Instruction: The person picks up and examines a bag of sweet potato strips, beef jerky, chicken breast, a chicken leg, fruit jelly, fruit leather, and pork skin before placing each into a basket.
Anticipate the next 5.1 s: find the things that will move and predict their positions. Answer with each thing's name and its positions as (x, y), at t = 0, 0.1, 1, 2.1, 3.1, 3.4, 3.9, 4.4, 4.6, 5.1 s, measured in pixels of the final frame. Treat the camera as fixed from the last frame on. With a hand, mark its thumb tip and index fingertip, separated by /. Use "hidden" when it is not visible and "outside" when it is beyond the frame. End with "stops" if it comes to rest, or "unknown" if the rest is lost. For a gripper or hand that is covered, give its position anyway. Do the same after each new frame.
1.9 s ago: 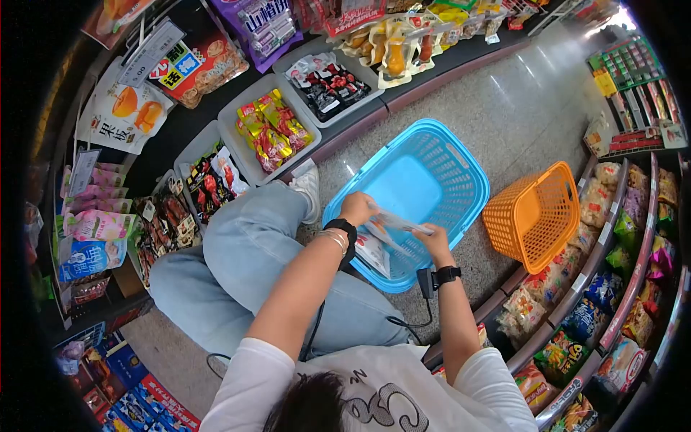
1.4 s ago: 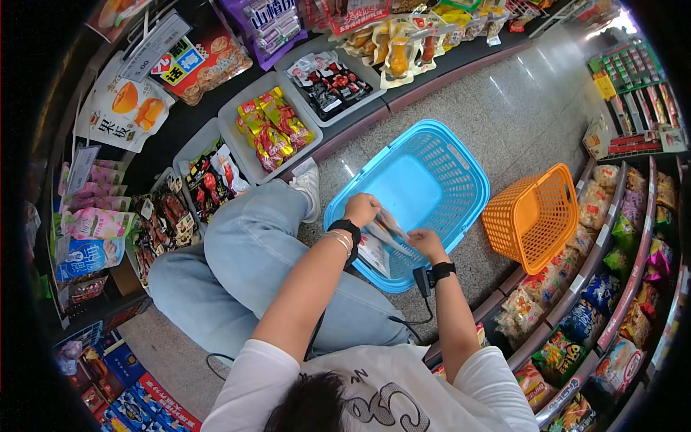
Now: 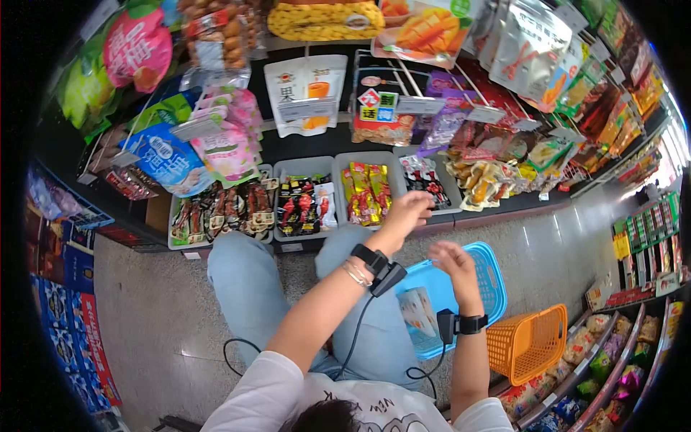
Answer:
pink plum jelly pouch: (228, 152) (228, 152) (226, 150) (281, 194) (280, 186) (288, 186) (322, 201) (465, 216) (496, 236) (480, 266)
left hand: (427, 201)/(431, 198) (390, 182)/(396, 178) (196, 166)/(201, 164) (267, 200)/(270, 196) (276, 193)/(284, 189) (271, 189)/(287, 187) (305, 205)/(318, 201) (452, 227)/(456, 219) (485, 258)/(493, 240) (474, 265)/(471, 239)
right hand: (441, 253)/(437, 245) (426, 232)/(416, 222) (252, 167)/(251, 160) (285, 211)/(285, 200) (301, 210)/(306, 184) (311, 202)/(310, 194) (337, 204)/(338, 186) (469, 222)/(490, 199) (484, 245)/(506, 225) (487, 270)/(484, 267)

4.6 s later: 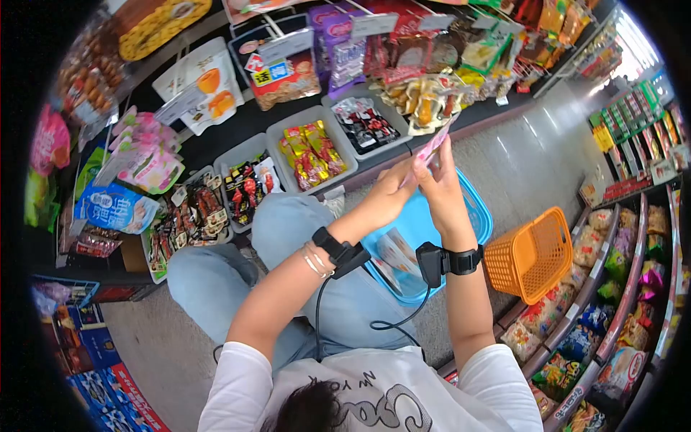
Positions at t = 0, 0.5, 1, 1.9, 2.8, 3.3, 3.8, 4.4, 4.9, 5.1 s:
pink plum jelly pouch: (430, 149) (435, 190) (410, 209) (381, 230) (375, 234) hidden hidden hidden hidden hidden
pink plum jelly pouch: (149, 167) (149, 167) (149, 167) (149, 167) (149, 167) (149, 167) (149, 167) (148, 181) (161, 195) (193, 196)
left hand: (422, 178)/(429, 155) (427, 190)/(417, 162) (404, 210)/(398, 211) (385, 212)/(380, 221) (370, 203)/(370, 208) (286, 142)/(289, 138) (153, 191)/(151, 189) (132, 202)/(140, 201) (144, 220)/(151, 219) (173, 217)/(180, 218)
right hand: (412, 163)/(441, 133) (444, 191)/(440, 188) (426, 205)/(426, 202) (384, 231)/(384, 229) (381, 227)/(376, 225) (305, 156)/(300, 145) (180, 174)/(179, 167) (165, 175)/(167, 172) (171, 197)/(171, 196) (198, 203)/(199, 197)

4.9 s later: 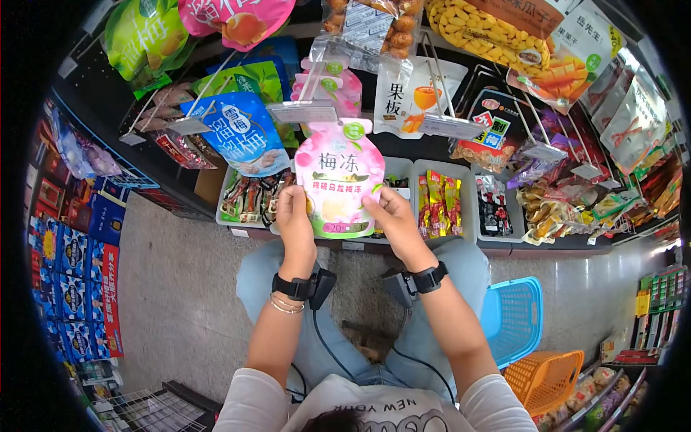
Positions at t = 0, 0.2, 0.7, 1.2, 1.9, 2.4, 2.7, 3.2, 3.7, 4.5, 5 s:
pink plum jelly pouch: (339, 179) (367, 202) (400, 204) (376, 194) (397, 204) (420, 207) (402, 220) (528, 266) (542, 309) (503, 298) (499, 298)
left hand: (298, 189)/(306, 193) (330, 207)/(337, 212) (363, 208)/(367, 211) (378, 209)/(381, 207) (374, 202)/(389, 205) (411, 253)/(413, 219) (389, 207)/(384, 194) (514, 248)/(511, 240) (532, 303)/(529, 300) (493, 299)/(487, 298) (490, 301)/(485, 299)
right hand: (366, 199)/(361, 195) (379, 218)/(376, 209) (398, 229)/(396, 210) (384, 243)/(388, 215) (417, 213)/(414, 204) (411, 217)/(408, 208) (408, 223)/(404, 221) (536, 267)/(538, 256) (548, 311)/(550, 308) (508, 300)/(507, 296) (504, 301)/(502, 297)

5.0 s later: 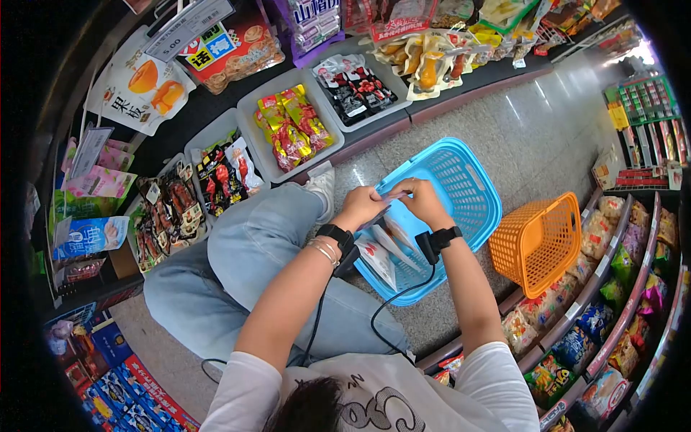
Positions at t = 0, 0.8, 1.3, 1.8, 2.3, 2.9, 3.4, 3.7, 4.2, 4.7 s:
pink plum jelly pouch: (390, 198) (378, 209) (384, 199) (390, 202) (387, 200) (375, 212) hidden hidden hidden hidden
pink plum jelly pouch: (99, 181) (99, 181) (99, 181) (99, 181) (99, 181) (99, 181) (99, 181) (99, 181) (98, 179) (102, 211)
left hand: (385, 204)/(378, 204) (377, 200)/(372, 196) (378, 198)/(376, 196) (378, 196)/(378, 195) (379, 194)/(377, 193) (369, 188)/(372, 188) (202, 170)/(203, 161) (120, 219)/(119, 210) (90, 212)/(95, 202) (92, 232)/(103, 232)
right hand: (401, 197)/(394, 194) (388, 211)/(380, 208) (406, 192)/(394, 191) (410, 194)/(401, 193) (398, 201)/(390, 197) (396, 192)/(393, 184) (197, 240)/(192, 225) (109, 251)/(109, 239) (116, 187)/(116, 164) (106, 215)/(108, 211)

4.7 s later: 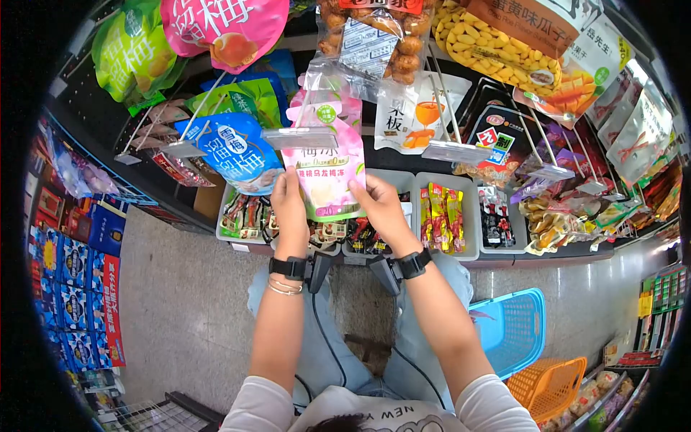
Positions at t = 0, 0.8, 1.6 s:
pink plum jelly pouch: (327, 168) (372, 203) (405, 205)
left hand: (288, 170)/(301, 182) (336, 208)/(346, 213) (403, 226)/(391, 216)
right hand: (350, 183)/(344, 179) (384, 232)/(380, 219) (423, 228)/(413, 221)

